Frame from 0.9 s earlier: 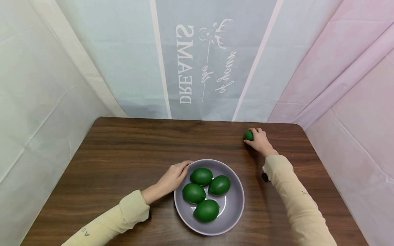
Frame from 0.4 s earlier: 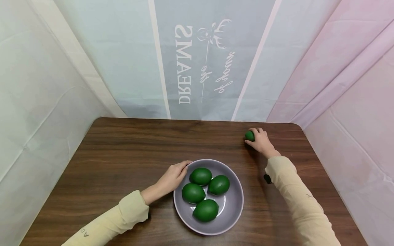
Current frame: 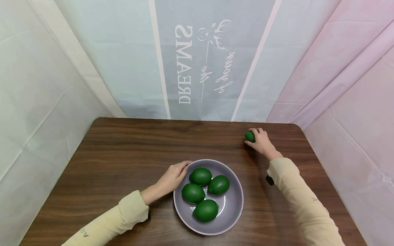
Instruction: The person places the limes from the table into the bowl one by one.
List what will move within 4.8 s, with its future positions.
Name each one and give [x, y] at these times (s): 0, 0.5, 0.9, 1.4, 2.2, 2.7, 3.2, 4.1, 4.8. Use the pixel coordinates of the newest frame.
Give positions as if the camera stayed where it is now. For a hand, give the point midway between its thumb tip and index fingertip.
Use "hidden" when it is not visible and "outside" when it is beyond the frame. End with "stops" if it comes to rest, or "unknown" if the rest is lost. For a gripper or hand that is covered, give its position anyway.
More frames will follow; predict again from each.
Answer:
green lime: [251, 137] [250, 138] [248, 140] [247, 142] [244, 145] [243, 148] [241, 151] [239, 156] [235, 164]
right hand: [252, 136] [251, 137] [249, 139] [246, 142] [242, 146] [240, 149] [238, 152] [236, 159] [231, 168]

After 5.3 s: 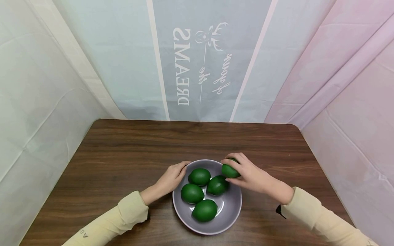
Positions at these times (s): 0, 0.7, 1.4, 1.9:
green lime: [231, 169] [228, 179] [226, 188] [226, 193]
right hand: [227, 174] [223, 184] [223, 193] [223, 199]

